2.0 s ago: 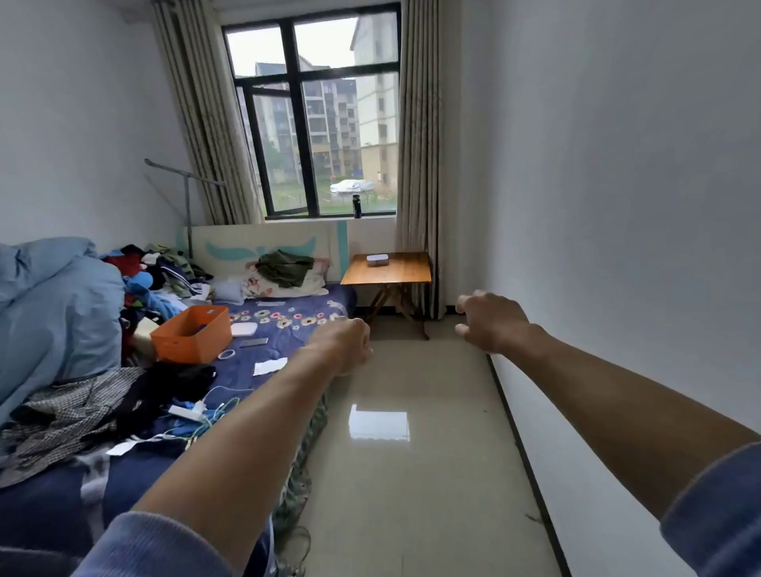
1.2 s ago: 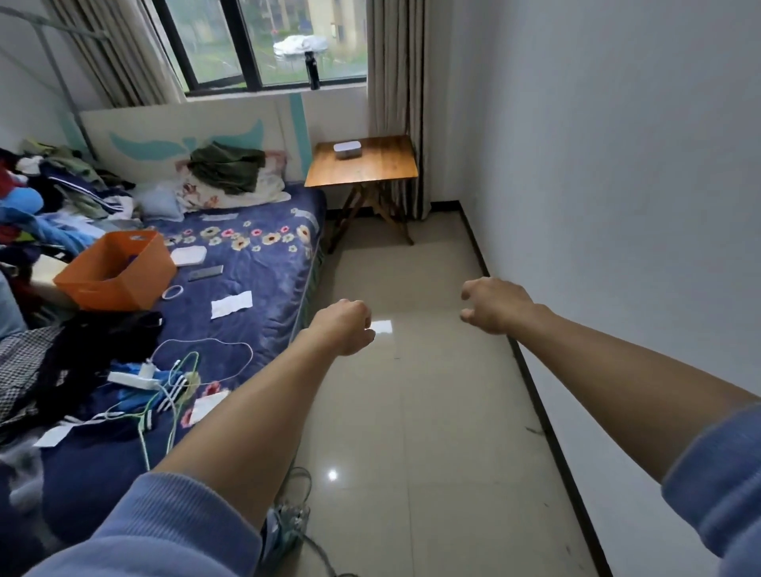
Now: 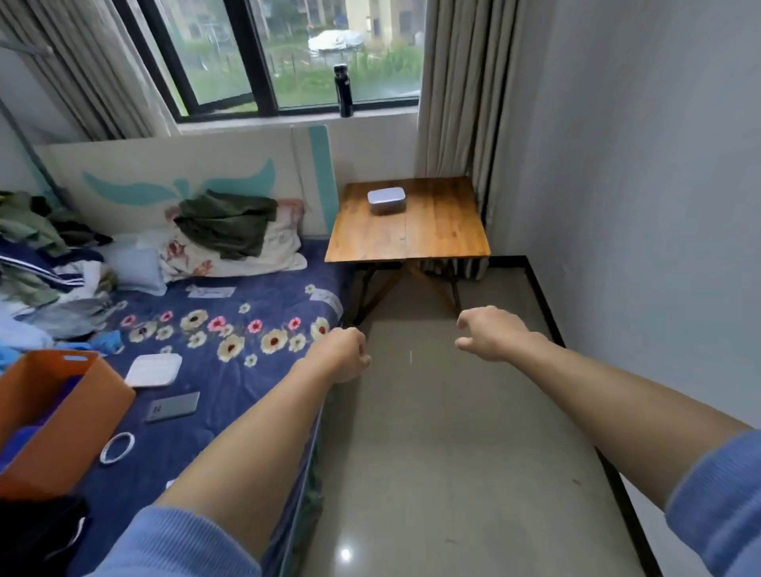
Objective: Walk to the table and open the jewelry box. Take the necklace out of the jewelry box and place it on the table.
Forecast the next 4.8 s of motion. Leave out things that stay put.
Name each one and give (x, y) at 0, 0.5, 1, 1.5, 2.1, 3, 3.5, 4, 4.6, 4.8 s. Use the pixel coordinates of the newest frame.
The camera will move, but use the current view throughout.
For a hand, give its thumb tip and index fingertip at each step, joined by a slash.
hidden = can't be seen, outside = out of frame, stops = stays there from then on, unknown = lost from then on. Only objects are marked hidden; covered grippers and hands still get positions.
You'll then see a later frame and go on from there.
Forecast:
left hand: (369, 356)/(361, 360) (376, 246)/(371, 250) (350, 206)/(346, 210) (361, 187)/(358, 191) (369, 195)/(367, 198) (371, 202)/(369, 203) stops
right hand: (458, 339)/(460, 328) (433, 238)/(435, 235) (394, 202)/(398, 199) (399, 185)/(403, 185) (401, 189)/(404, 189) (393, 207)/(399, 202) (396, 206)/(401, 201) (392, 167)/(396, 172) (399, 189)/(401, 193) (400, 186)/(404, 191)

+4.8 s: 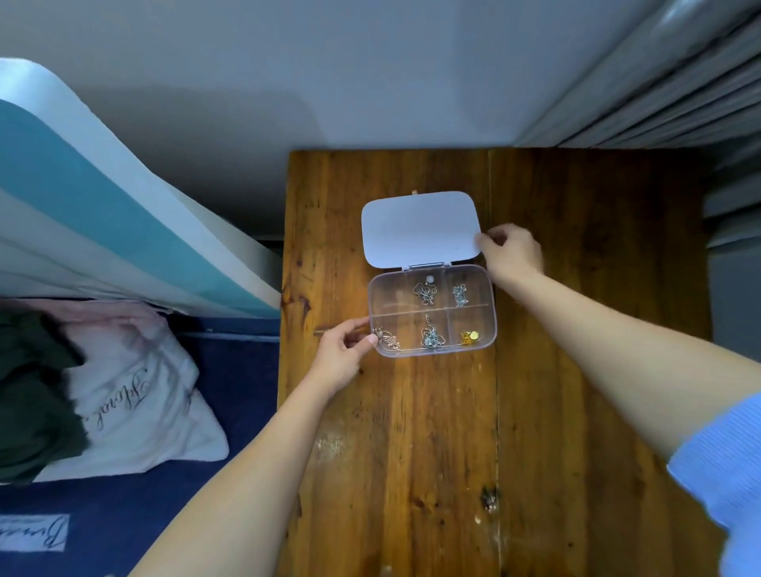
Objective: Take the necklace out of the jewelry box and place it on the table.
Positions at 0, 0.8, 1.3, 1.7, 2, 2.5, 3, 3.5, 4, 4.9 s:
silver necklace with heart pendant: (430, 337) (446, 344) (457, 350) (494, 366) (495, 366) (506, 361) (439, 393) (332, 446) (312, 447) (320, 456)
left hand: (373, 334)/(372, 316) (373, 335)/(371, 319) (371, 336)/(364, 327) (472, 358)/(477, 333) (469, 350)/(462, 349) (441, 361)/(442, 368) (362, 375)/(363, 366) (315, 354)/(319, 349) (319, 345)/(326, 342) (368, 280)/(364, 287)
right hand: (482, 233)/(488, 235) (419, 335)/(432, 323) (481, 352)/(475, 352) (513, 384)/(500, 372) (512, 385)/(509, 379) (561, 356)/(557, 356) (504, 397)/(502, 400) (357, 504)/(354, 515) (317, 507)/(331, 521) (384, 337)/(387, 329)

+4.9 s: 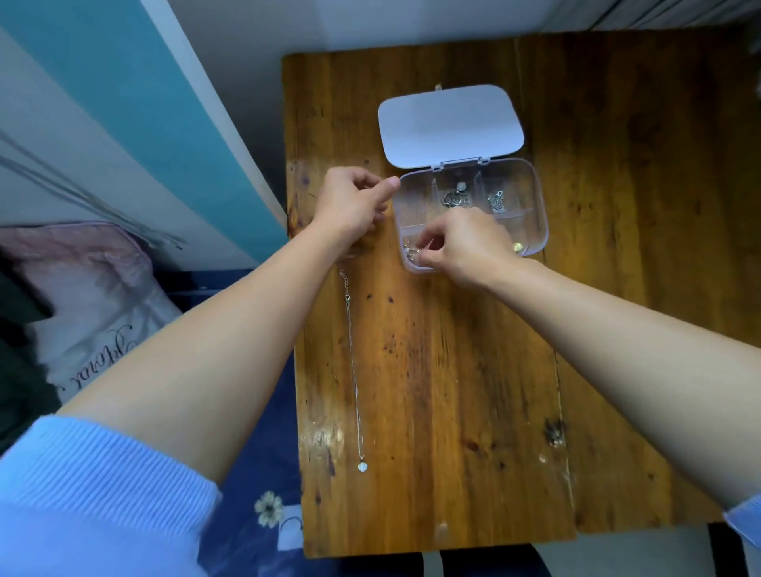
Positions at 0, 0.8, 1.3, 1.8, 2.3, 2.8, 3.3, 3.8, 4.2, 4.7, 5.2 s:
rose-gold necklace with cluster pendant: (411, 253) (430, 249) (505, 228) (562, 227) (598, 225) (562, 241) (511, 317) (510, 327) (474, 316) (421, 348) (403, 383)
left hand: (395, 176)/(389, 191) (399, 187)/(394, 195) (424, 198)/(429, 189) (513, 241)/(514, 224) (557, 246)/(548, 250) (490, 223)/(501, 227) (458, 282)/(459, 283) (472, 335)/(464, 351) (399, 267)/(402, 280) (367, 269)/(370, 263) (386, 276)/(398, 277)
right hand: (415, 251)/(418, 244) (431, 237)/(436, 239) (516, 221)/(510, 212) (579, 226)/(576, 222) (642, 201)/(629, 207) (587, 242)/(589, 257) (539, 309)/(533, 313) (537, 318)/(535, 304) (538, 337)/(527, 326) (457, 402)/(455, 400) (396, 452)/(411, 465)

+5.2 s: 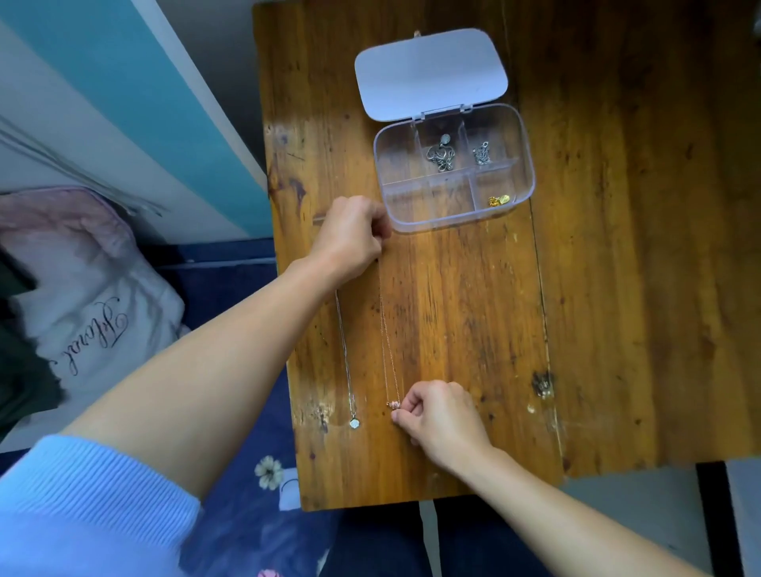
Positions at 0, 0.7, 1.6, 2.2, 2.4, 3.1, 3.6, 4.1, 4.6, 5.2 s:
gold necklace with green pendant: (498, 200) (498, 200) (535, 187) (586, 169) (587, 160) (448, 268) (431, 334) (434, 339) stops
left hand: (370, 234)/(383, 235) (385, 175)/(378, 185) (423, 174)/(424, 158) (550, 182)/(535, 192) (522, 144)/(522, 174) (377, 206)/(382, 200) (417, 250)/(415, 256) (415, 236)/(399, 241) (383, 192)/(380, 189) (385, 190)/(384, 189)
right hand: (386, 408)/(401, 419) (497, 173)/(508, 166) (564, 184)/(561, 182) (635, 157)/(627, 151) (644, 167)/(642, 163) (513, 326)/(512, 327) (432, 412)/(447, 421) (444, 395)/(461, 399) (456, 144)/(453, 143) (445, 144)/(452, 149)

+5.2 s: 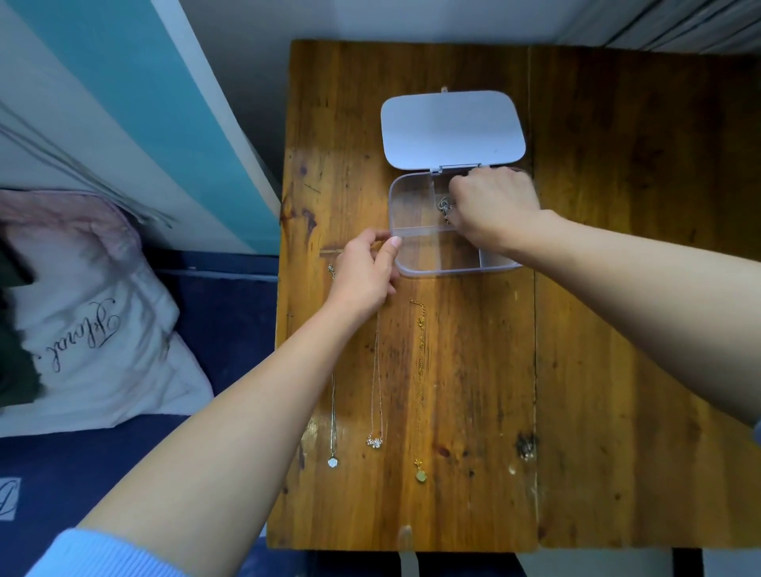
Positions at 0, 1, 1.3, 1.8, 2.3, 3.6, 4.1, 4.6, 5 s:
silver necklace with round pendant: (446, 207) (562, 211) (545, 246) (485, 356) (460, 392) stops
silver necklace with small ornate pendant: (493, 209) (493, 209) (493, 209) (493, 209) (493, 209) hidden (491, 210) (558, 208) (617, 215)
left hand: (395, 235)/(394, 232) (494, 204)/(494, 234) (466, 222)/(473, 241) (451, 276)/(452, 277) (464, 305)/(451, 302) (416, 257)/(406, 231) (417, 259)/(405, 232) (488, 234)/(488, 210) (573, 233)/(557, 244)
right hand: (458, 199)/(465, 204) (635, 221)/(629, 213) (618, 274)/(612, 265) (513, 430)/(512, 428) (451, 475)/(459, 481) (495, 198)/(497, 184) (495, 199)/(499, 194) (603, 193)/(591, 188) (679, 199)/(659, 185)

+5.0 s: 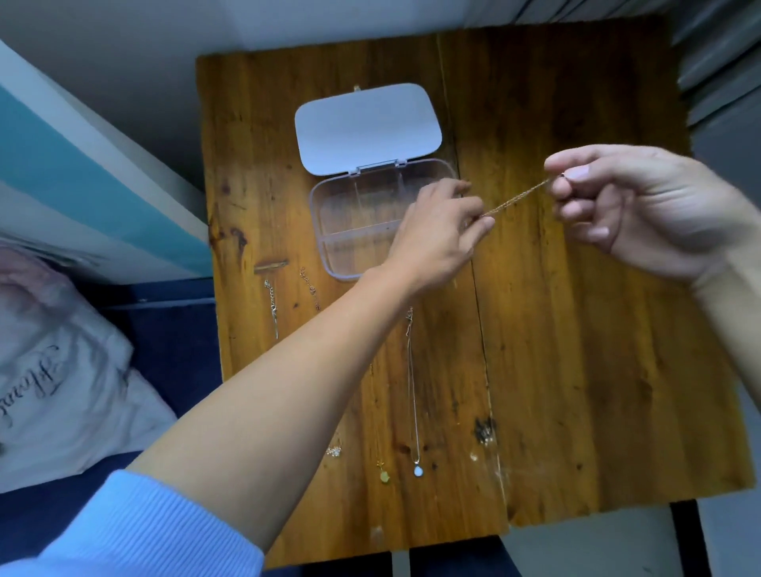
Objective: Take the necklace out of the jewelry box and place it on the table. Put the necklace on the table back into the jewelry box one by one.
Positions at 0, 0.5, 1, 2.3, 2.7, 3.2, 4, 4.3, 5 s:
silver necklace with heart pendant: (275, 324) (275, 324) (275, 324) (275, 324) (282, 384) (313, 347) (326, 188) (327, 205) (339, 221)
rose-gold necklace with cluster pendant: (335, 443) (335, 443) (335, 443) (335, 443) (335, 443) (335, 443) (335, 443) (311, 372) (294, 369)
silver necklace with small ornate pendant: (518, 198) (489, 288) (474, 392) (341, 464) stops
left hand: (489, 218)/(480, 230) (413, 222)/(426, 247) (446, 297)/(447, 296) (227, 357)/(238, 364) (227, 358)/(239, 364) (257, 354)/(248, 338) (327, 356)/(321, 364) (332, 362)/(323, 371) (317, 363)/(310, 371)
right hand: (568, 176)/(546, 164) (522, 347)/(520, 343) (457, 455)/(461, 455) (263, 378)/(289, 368) (292, 372)/(306, 373) (329, 332)/(327, 334) (333, 162)/(323, 156) (337, 174)/(330, 174) (384, 191)/(378, 188)

